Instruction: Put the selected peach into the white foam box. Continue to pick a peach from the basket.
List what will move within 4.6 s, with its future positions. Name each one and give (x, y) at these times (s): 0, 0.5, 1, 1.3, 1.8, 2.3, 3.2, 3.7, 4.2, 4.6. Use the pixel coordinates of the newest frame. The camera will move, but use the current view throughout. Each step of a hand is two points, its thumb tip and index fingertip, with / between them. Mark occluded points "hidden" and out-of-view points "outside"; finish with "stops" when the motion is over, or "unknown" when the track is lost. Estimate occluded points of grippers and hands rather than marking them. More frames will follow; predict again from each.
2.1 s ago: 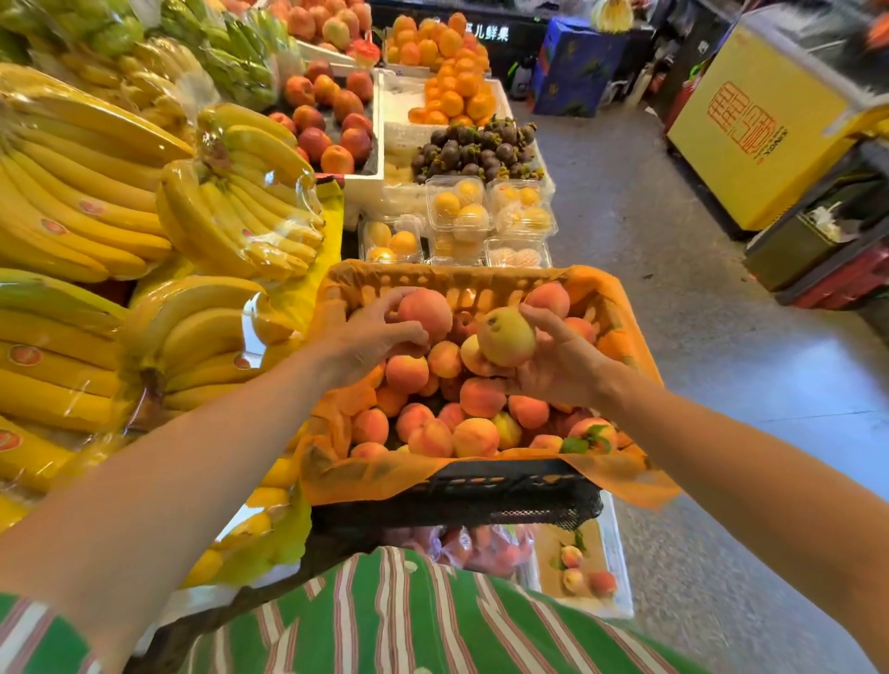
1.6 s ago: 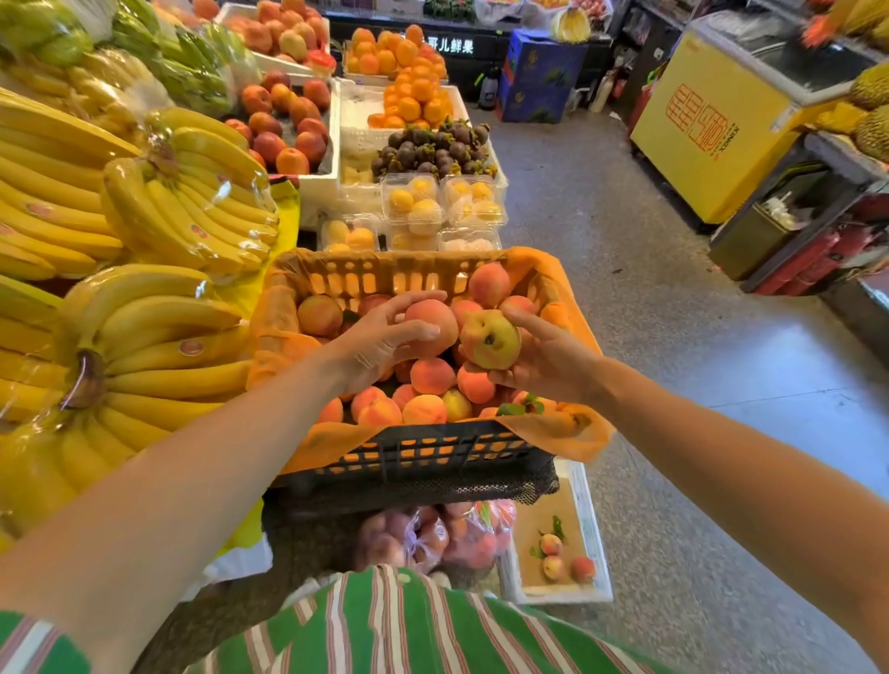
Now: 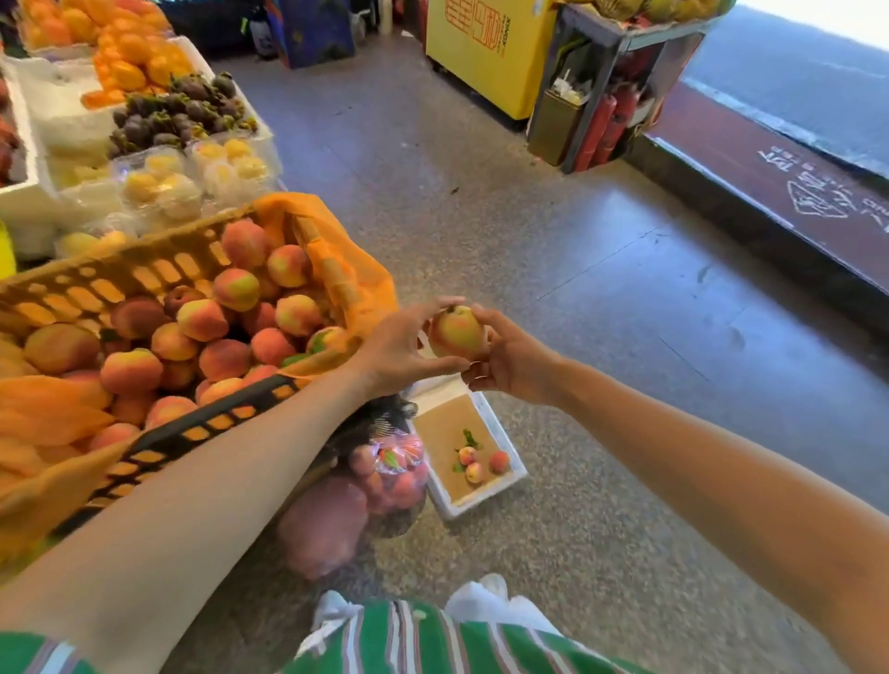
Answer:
yellow-green peach: (458, 332) (515, 409) (484, 438) (483, 438) (489, 445) stops
left hand: (475, 364)/(468, 304) (532, 430)/(506, 397) (492, 449)/(481, 430) (488, 449)/(482, 431) (490, 451)/(485, 436) (504, 410)/(504, 405) (293, 383)/(272, 360) (165, 391)/(171, 392) (180, 410)/(187, 388) (183, 418)/(192, 390)
right hand: (468, 310)/(443, 351) (563, 400)/(556, 408) (521, 434)/(518, 430) (504, 443)/(507, 433) (505, 445)/(506, 435) (516, 406)/(509, 403) (337, 333)/(336, 337) (234, 338)/(232, 334) (228, 361)/(211, 346) (219, 373)/(225, 364)

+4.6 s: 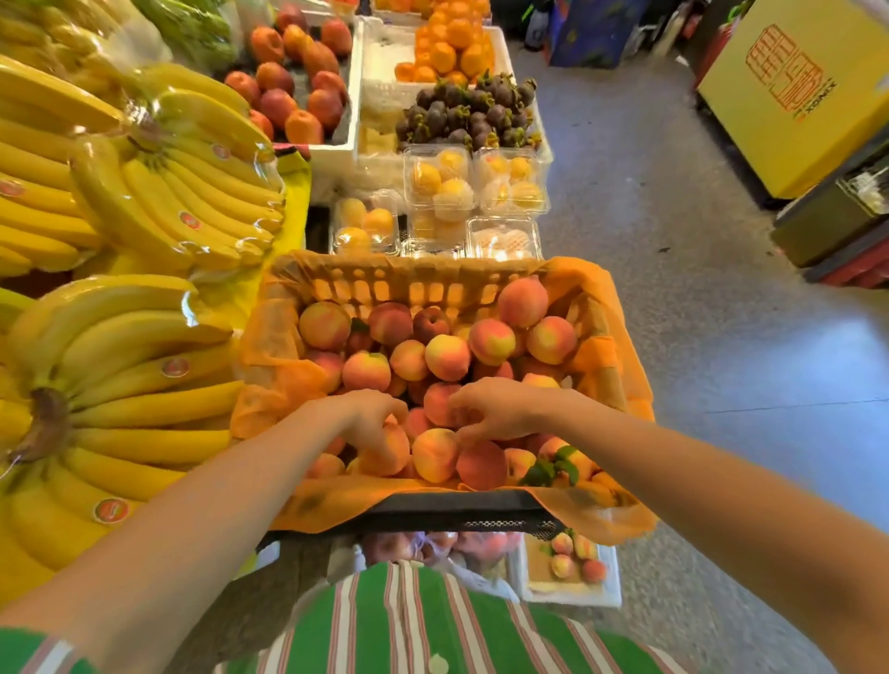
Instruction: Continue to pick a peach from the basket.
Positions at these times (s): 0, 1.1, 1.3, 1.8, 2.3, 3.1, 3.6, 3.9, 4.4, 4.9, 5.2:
orange-pink peach: (385, 449) (356, 323) (355, 305) (366, 317) (381, 318) (450, 398) stops
large red-yellow peach: (436, 454) (394, 412) (412, 364) (435, 352) (453, 355) (504, 448) stops
red-green peach: (490, 341) (490, 341) (490, 341) (490, 341) (490, 341) (490, 341) (516, 363) (495, 343) stops
left hand: (396, 455)/(406, 419) (347, 308)/(372, 308) (341, 290)/(372, 291) (367, 297)/(382, 301) (377, 312)/(395, 315) (466, 405)/(469, 380) (527, 359)/(510, 348) (491, 370)/(502, 334) (443, 326)/(451, 323) (299, 365)/(311, 328) (289, 362)/(306, 336)
right hand: (451, 433)/(452, 418) (400, 419)/(404, 395) (427, 352)/(421, 380) (460, 330)/(434, 348) (463, 333)/(445, 345) (500, 447)/(495, 423) (498, 391)/(515, 347) (564, 428)/(551, 374) (531, 398)/(524, 365) (371, 394)/(360, 348) (366, 399)/(357, 348)

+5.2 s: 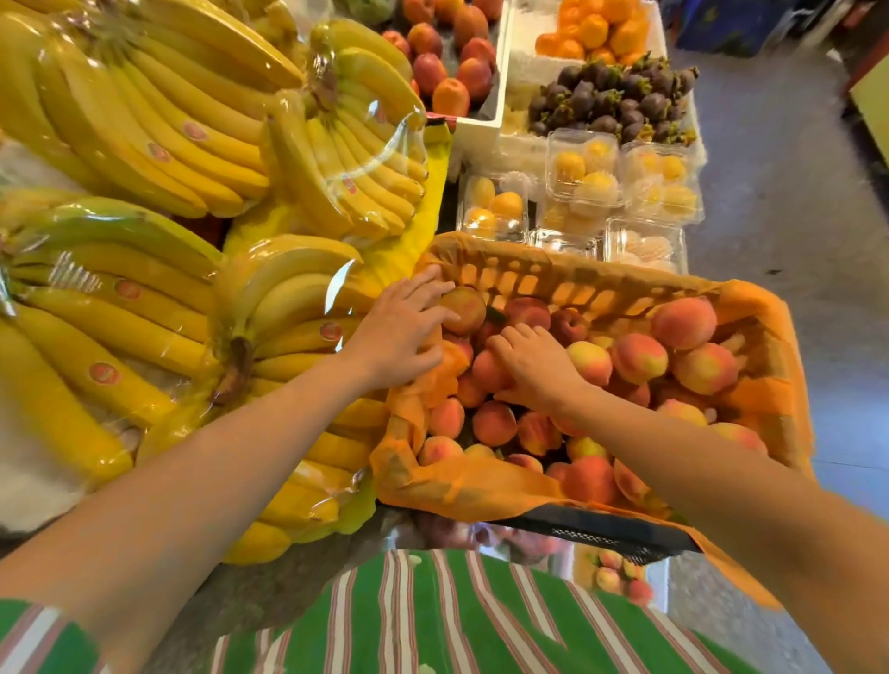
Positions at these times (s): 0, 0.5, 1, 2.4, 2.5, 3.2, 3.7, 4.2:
red peach: (493, 370) (575, 313) (579, 315) stops
pink and green peach: (493, 422) (493, 422) (493, 422) (494, 424) (492, 425) (514, 366) (462, 336) (451, 336)
left hand: (445, 348)/(453, 322) (464, 328)/(474, 282) (465, 314)/(481, 254) (440, 319)/(446, 257) (441, 318)/(444, 257) (523, 398)/(526, 334) (468, 357)/(467, 311) (457, 354)/(454, 312)
right hand: (492, 393)/(489, 339) (563, 345)/(586, 292) (573, 337)/(590, 292) (502, 448)/(487, 395) (495, 449)/(482, 393) (527, 331)/(501, 393) (478, 434)/(484, 445) (491, 457)/(480, 447)

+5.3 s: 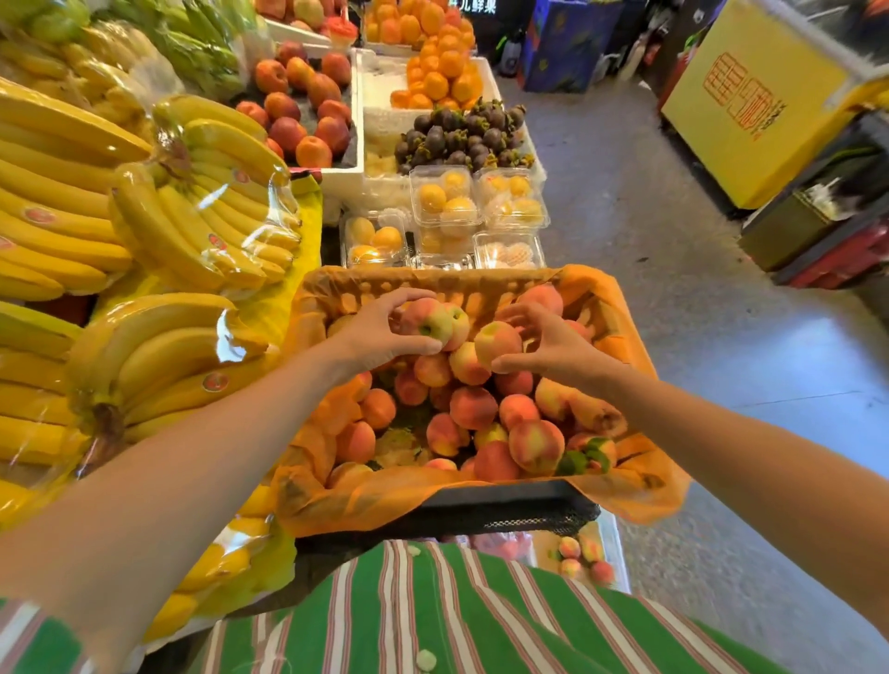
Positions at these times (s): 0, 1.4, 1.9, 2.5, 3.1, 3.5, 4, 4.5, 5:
yellow peach with red blush: (497, 343) (528, 377) (511, 381) stops
pink-orange peach: (411, 386) (411, 386) (411, 386) (411, 386) (381, 405) (387, 407) (366, 369) (324, 366) (320, 363)
left hand: (448, 345)/(441, 297) (474, 344)/(477, 328) (464, 354)/(474, 327) (384, 330)/(392, 329) (321, 378)/(331, 375) (322, 375)/(328, 375) (378, 400)/(380, 333) (342, 392)/(337, 340) (339, 389)/(335, 338)
right hand: (489, 364)/(495, 317) (524, 395)/(522, 356) (502, 408)/(514, 357) (449, 379)/(450, 349) (372, 424)/(380, 389) (386, 427)/(383, 389) (373, 353)/(376, 383) (382, 431)/(369, 384) (379, 417)/(373, 380)

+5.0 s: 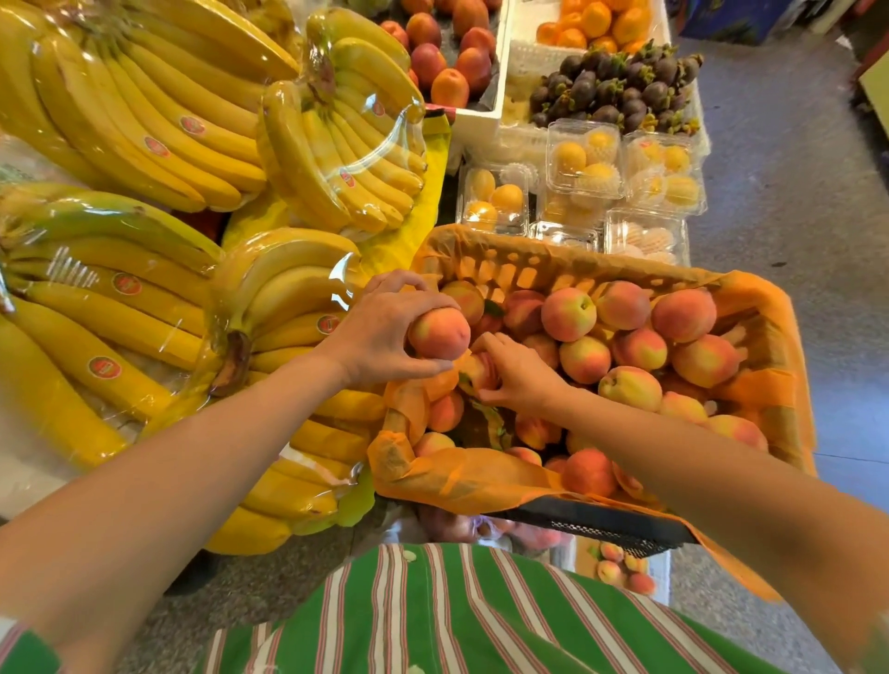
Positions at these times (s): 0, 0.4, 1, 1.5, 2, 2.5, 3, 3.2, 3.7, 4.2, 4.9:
pink-orange peach: (439, 333) (488, 290) (601, 331) (685, 353) (704, 346) (688, 345) stops
pink peach with leaves: (476, 372) (543, 364) (712, 381) (732, 387) (729, 388) (721, 387) stops
pink and yellow peach: hidden hidden hidden hidden hidden hidden hidden hidden (507, 438) (485, 374) (455, 345)
left hand: (452, 364)/(454, 307) (508, 322)/(502, 266) (621, 349)/(612, 306) (681, 386)/(703, 334) (685, 355)/(705, 312) (626, 340)/(624, 334) (458, 382)/(454, 369) (452, 375)/(437, 376) (450, 367)/(439, 371) (483, 408)/(495, 339) (453, 380)/(458, 311)
right hand: (474, 393)/(474, 353) (552, 342)/(536, 363) (694, 386)/(706, 355) (710, 408)/(728, 361) (709, 413)/(723, 354) (684, 366)/(685, 336) (494, 427)/(488, 411) (493, 444)/(481, 437) (511, 459)/(495, 439) (489, 349)/(472, 387) (458, 397)/(460, 381)

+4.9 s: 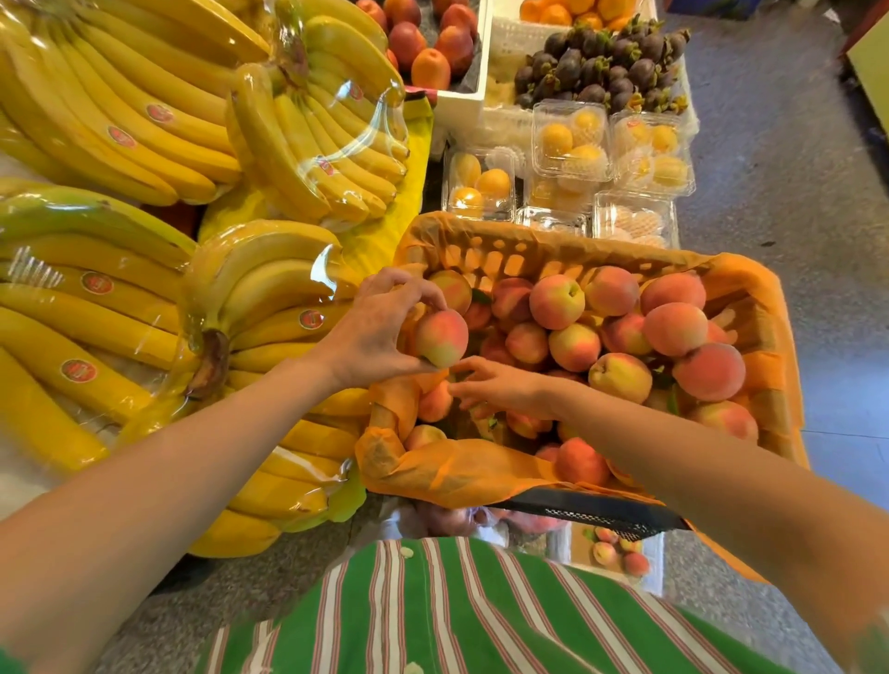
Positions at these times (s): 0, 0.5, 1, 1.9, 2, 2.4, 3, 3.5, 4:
pink and yellow peach: (439, 338) (434, 327) (482, 261) (477, 351) (467, 347) (467, 353) (452, 370) (440, 381) (440, 381)
orange peach: (435, 400) (437, 403) (513, 361) (488, 419) stops
left hand: (440, 372)/(444, 302) (438, 365)/(444, 292) (480, 273)/(475, 249) (484, 374)/(502, 331) (473, 374)/(492, 326) (470, 383)/(491, 310) (425, 346)/(423, 347) (425, 354)/(417, 354) (425, 362)/(416, 355)
right hand: (447, 389)/(450, 372) (430, 401)/(447, 373) (528, 341)/(490, 359) (492, 434)/(474, 395) (488, 436)/(471, 403) (485, 340)/(462, 350) (439, 390)/(446, 353) (426, 436)/(424, 415) (426, 429)/(445, 428)

